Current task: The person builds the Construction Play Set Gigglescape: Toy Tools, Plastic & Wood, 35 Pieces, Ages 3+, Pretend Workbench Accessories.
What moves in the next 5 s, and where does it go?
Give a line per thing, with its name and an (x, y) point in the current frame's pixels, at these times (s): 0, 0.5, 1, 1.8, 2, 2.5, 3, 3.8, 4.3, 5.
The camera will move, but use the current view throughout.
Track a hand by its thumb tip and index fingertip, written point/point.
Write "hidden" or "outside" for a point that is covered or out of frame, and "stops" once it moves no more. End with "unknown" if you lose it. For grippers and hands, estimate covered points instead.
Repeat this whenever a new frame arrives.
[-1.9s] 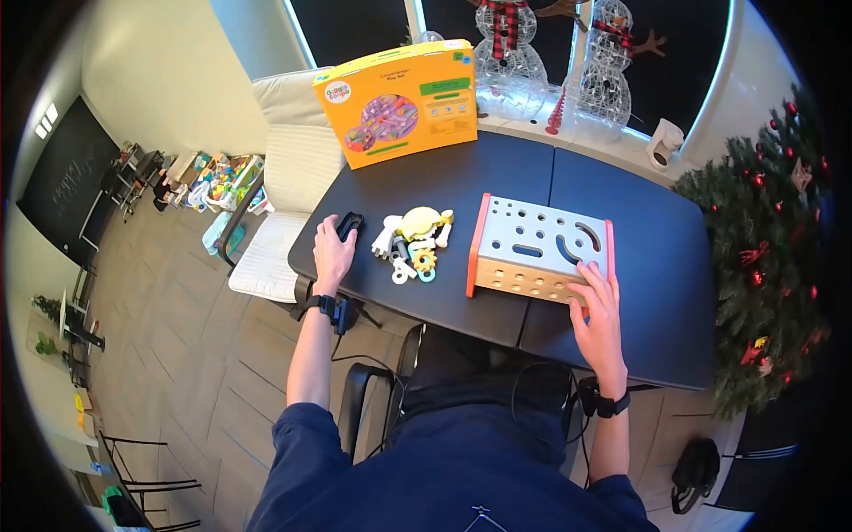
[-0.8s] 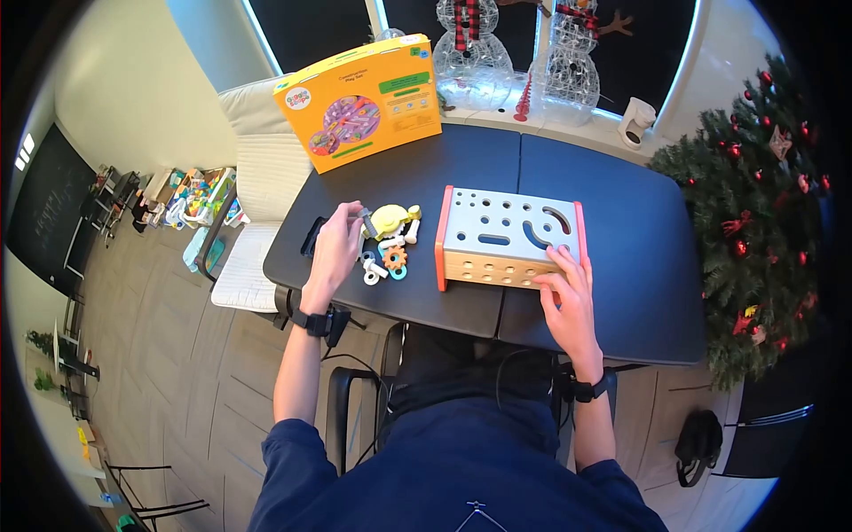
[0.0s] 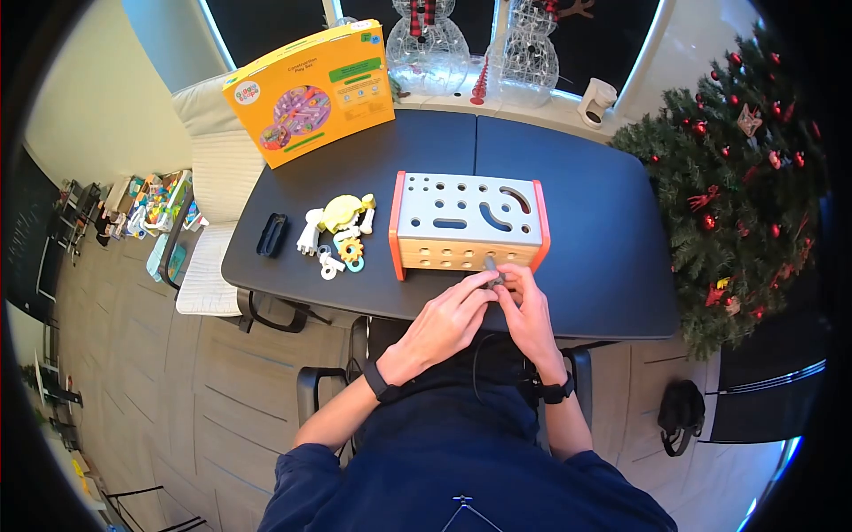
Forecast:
wooden toy toolbox with orange ends: (469, 223) (469, 223) (467, 222) (467, 219) (467, 217) (467, 219) (479, 202) (457, 261) (453, 265) (449, 264)
gray toy bolt: (493, 273) (491, 266) (490, 257) (493, 256) (492, 256) (492, 256) (530, 237) (495, 287) (484, 290) (481, 294)
gray toy nut: hidden hidden hidden hidden hidden (326, 243) (347, 221) (409, 267) (415, 265) (447, 278)
left hand: (482, 307)/(489, 295) (463, 320)/(470, 303) (469, 326)/(476, 312) (310, 256)/(325, 241) (315, 251)/(324, 246) (320, 243)/(322, 234) (341, 227)/(345, 214) (403, 268)/(422, 264) (407, 264)/(424, 262) (434, 286)/(437, 270)
right hand: (496, 286)/(499, 268) (494, 284)/(501, 264) (496, 265)/(508, 229) (491, 262)/(508, 233) (491, 261)/(507, 233) (488, 263)/(508, 234) (519, 240)/(531, 232) (522, 277)/(499, 276) (504, 287)/(489, 279) (497, 301)/(492, 288)

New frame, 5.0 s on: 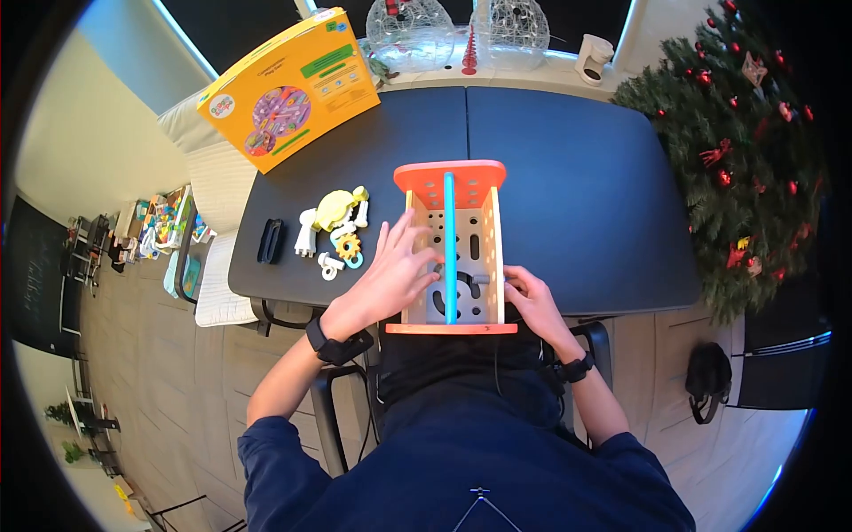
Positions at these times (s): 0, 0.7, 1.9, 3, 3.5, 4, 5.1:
gray toy nut: (444, 268) (477, 275) stops
left hand: (432, 278)/(433, 260) (469, 280)/(473, 266) (483, 286)/(477, 272) (478, 287)/(483, 268) (475, 286)/(480, 268) stops
right hand: (503, 285)/(497, 270) (505, 286)/(504, 275) (514, 268)/(512, 280) (508, 274)/(507, 275) (511, 270)/(507, 271) (509, 278)/(507, 271) (506, 270)/(502, 277)

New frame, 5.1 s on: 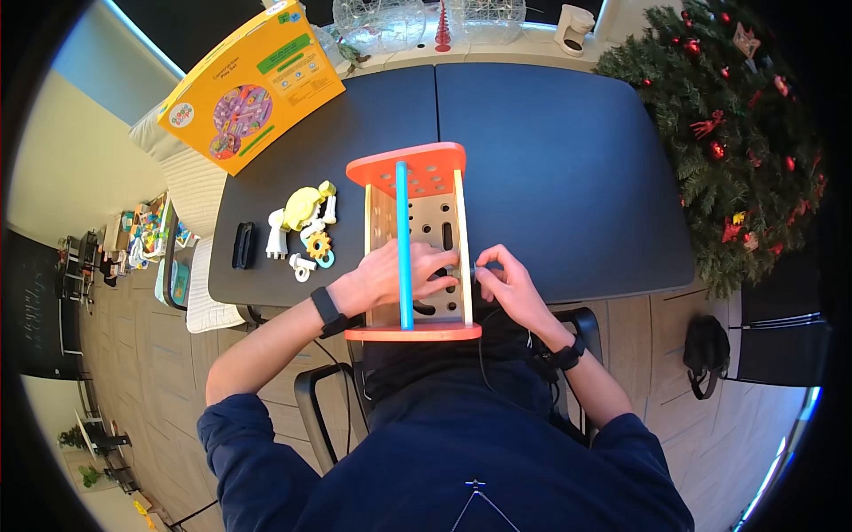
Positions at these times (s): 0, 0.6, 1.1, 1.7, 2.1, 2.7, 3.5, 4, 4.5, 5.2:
wooden toy toolbox with orange ends: (413, 243) (413, 243) (414, 243) (414, 244) (416, 245) (417, 246) (417, 245) (417, 244) (401, 241) (412, 175)
gray toy bolt: (473, 271) (474, 272) (472, 272) (474, 273) (474, 273) (475, 274) hidden hidden (466, 267) (463, 199)
left hand: (454, 282)/(448, 263) (454, 282)/(447, 263) (453, 282)/(448, 263) (451, 283)/(451, 262) (450, 284)/(452, 262) (454, 286)/(446, 267) (454, 284)/(444, 267) (453, 284)/(444, 265) (439, 277)/(441, 256) (316, 210)/(337, 201)
right hand: (482, 262)/(479, 269) (477, 270)/(477, 266) (477, 268)/(474, 270) (477, 280)/(478, 289) (471, 277)/(471, 278) (479, 262)/(481, 276) (473, 268)/(476, 269) (473, 264)/(475, 264) (446, 287)/(459, 253) (483, 240)/(452, 189)

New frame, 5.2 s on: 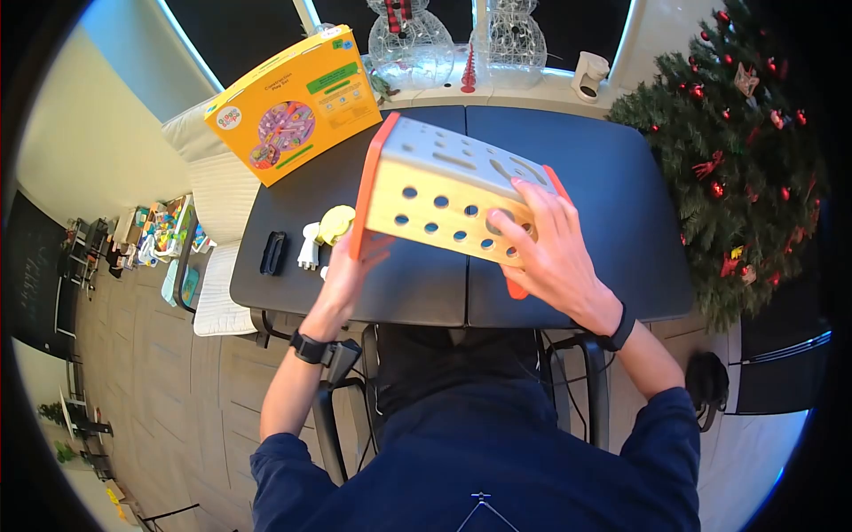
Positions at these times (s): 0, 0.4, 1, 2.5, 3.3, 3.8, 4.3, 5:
wooden toy toolbox with orange ends: (455, 199) (464, 212) (457, 222) stops
gray toy bolt: (499, 221) (490, 239) (483, 256) hidden hidden hidden hidden hidden
left hand: (364, 222)/(380, 218) (370, 284)/(381, 277) (447, 316)/(451, 312) (534, 339)/(532, 320) (543, 338)/(541, 316) (544, 337)/(533, 314) (543, 333)/(530, 320) (539, 331)/(524, 320)
right hand: (511, 259)/(494, 211) (508, 251)/(479, 232) (480, 265)/(476, 246) (443, 251)/(438, 247) (432, 254)/(430, 249) (434, 240)/(427, 242) (447, 230)/(442, 225) (447, 221)/(441, 219)

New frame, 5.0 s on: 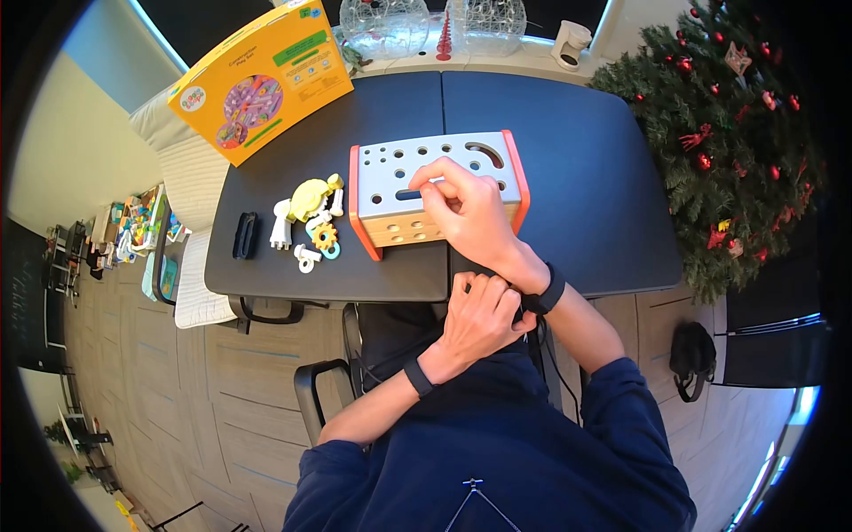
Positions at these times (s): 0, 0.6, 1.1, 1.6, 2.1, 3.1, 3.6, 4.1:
orange toy gear: (325, 235) (325, 235) (325, 235) (325, 235) (325, 235) (330, 230) (371, 266) (405, 275)
left hand: (527, 305)/(512, 294) (486, 302)/(471, 266) (497, 322)/(490, 275) (510, 320)/(497, 269) (502, 321)/(494, 276) (336, 241)/(312, 221) (380, 279)/(352, 250) (332, 232)/(330, 216)
right hand: (425, 189)/(418, 188) (480, 170)/(470, 169) (462, 211)/(451, 211) (454, 213)/(440, 211) (447, 209)/(434, 207) (417, 275)/(412, 268) (389, 267)/(385, 269) (407, 265)/(408, 265)

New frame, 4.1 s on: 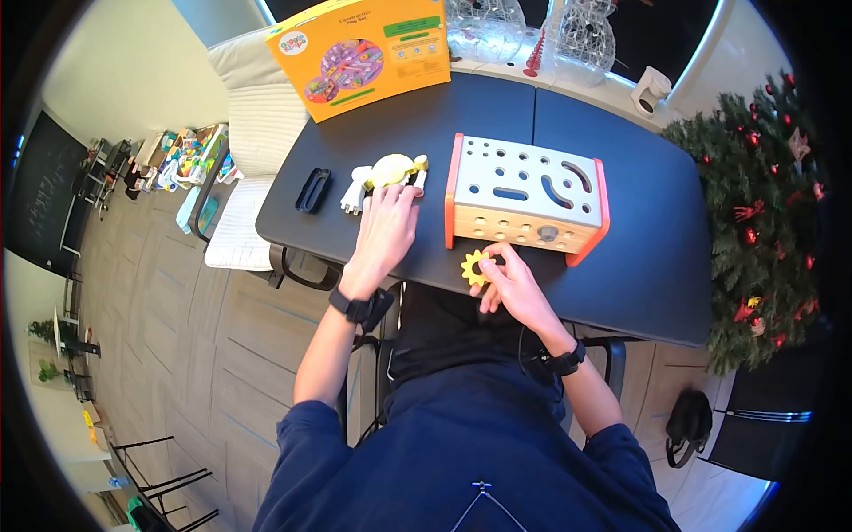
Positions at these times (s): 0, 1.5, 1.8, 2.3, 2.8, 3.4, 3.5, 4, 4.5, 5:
orange toy gear: (477, 269) (503, 247) (500, 247) (504, 245) (506, 235) (506, 229) stops
white toy bolt: (419, 182) (496, 263) (498, 251) (501, 243) (502, 239) stops
left hand: (414, 209)/(416, 193) (493, 273)/(496, 251) (494, 264)/(499, 227) (503, 256)/(505, 201) (503, 247)/(492, 196) (500, 236)/(493, 200) (502, 237)/(493, 199) stops
right hand: (483, 260)/(481, 260) (510, 258)/(502, 238) (510, 256)/(505, 238) (509, 254)/(503, 237) (510, 244)/(501, 227) (510, 240)/(505, 220) (510, 240)/(506, 219) (504, 247)/(506, 220) (520, 259)/(516, 232) (522, 268)/(523, 237)

